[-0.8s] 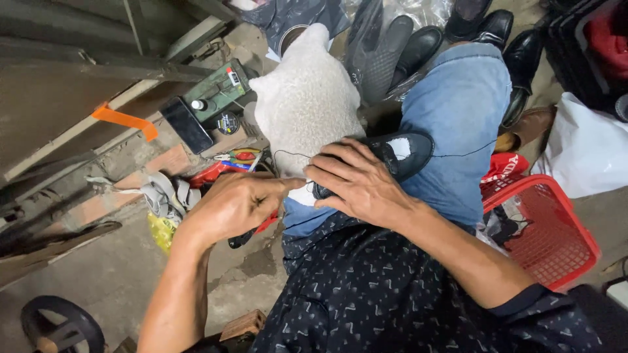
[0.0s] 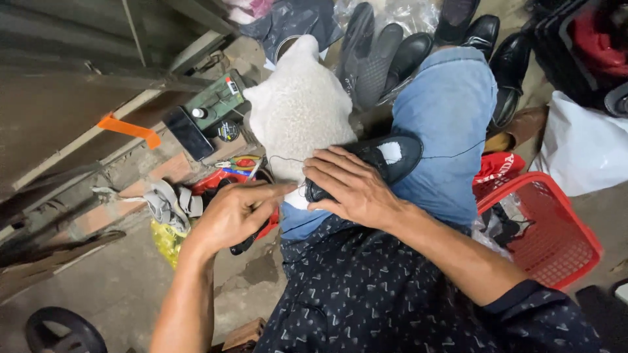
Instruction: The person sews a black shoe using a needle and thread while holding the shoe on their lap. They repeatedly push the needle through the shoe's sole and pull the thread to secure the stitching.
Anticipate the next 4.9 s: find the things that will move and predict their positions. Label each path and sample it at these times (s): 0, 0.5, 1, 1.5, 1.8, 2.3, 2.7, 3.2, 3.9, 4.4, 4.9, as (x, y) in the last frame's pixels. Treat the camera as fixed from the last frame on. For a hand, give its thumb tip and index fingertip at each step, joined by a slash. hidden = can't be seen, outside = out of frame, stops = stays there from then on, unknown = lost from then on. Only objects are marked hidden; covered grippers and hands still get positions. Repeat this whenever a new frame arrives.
sewing awl needle: (298, 183) hidden hidden hidden hidden hidden hidden (286, 186) (292, 185) (291, 182) (273, 195)
black thread: (279, 158) (284, 155) (288, 154) (291, 156) (290, 156) (292, 156) (288, 156) (280, 156) (274, 159) (277, 155) (269, 161)
left hand: (278, 199)/(299, 190) (298, 190)/(302, 186) (294, 182)/(308, 181) (292, 181)/(306, 177) (292, 179)/(306, 176) (296, 184)/(306, 180) (298, 194)/(298, 191) (299, 192)/(269, 200) (294, 190)/(289, 194) (297, 186)/(281, 190) (263, 209)/(269, 203)
right hand: (305, 207)/(302, 172) (306, 207)/(305, 168) (412, 165)/(416, 163) (437, 184)/(433, 165) (450, 195)/(439, 193) (474, 148)/(464, 150) (389, 169)/(396, 122) (309, 207)/(299, 173) (302, 206)/(296, 180) (300, 202)/(294, 176) (302, 206)/(295, 174)

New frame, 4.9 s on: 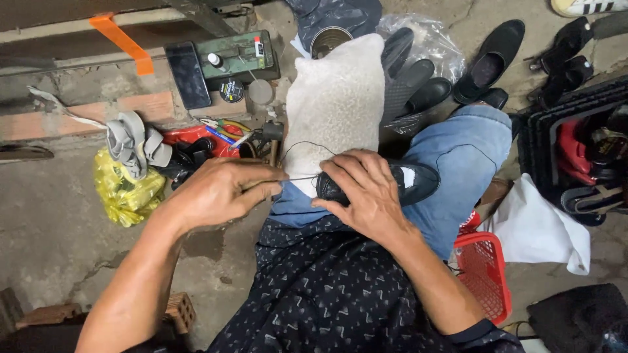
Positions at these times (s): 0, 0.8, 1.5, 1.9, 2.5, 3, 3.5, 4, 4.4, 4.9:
sewing awl needle: (292, 178) (305, 178) (316, 178) (271, 161) (282, 189) (300, 181) (303, 178) hidden hidden hidden
black thread: (302, 143) (305, 143) (303, 143) (300, 142) (302, 138) (308, 137) (308, 134) (312, 136) (314, 137) (312, 131)
left hand: (280, 189)/(282, 185) (319, 186)/(326, 190) (319, 181)/(311, 180) (288, 181)/(251, 173) (319, 185)/(307, 190) (322, 166)/(315, 185) (324, 160)/(315, 182) (319, 168)/(316, 182) (316, 168)/(316, 175) (320, 162)/(310, 179)
right hand: (313, 199)/(320, 166) (316, 198)/(324, 164) (316, 198)/(323, 169) (318, 197)/(322, 166) (317, 195)/(321, 165) (320, 192)/(326, 163) (321, 191)/(327, 161) (324, 198)/(334, 159) (323, 196)/(332, 155) (321, 191)/(329, 151)

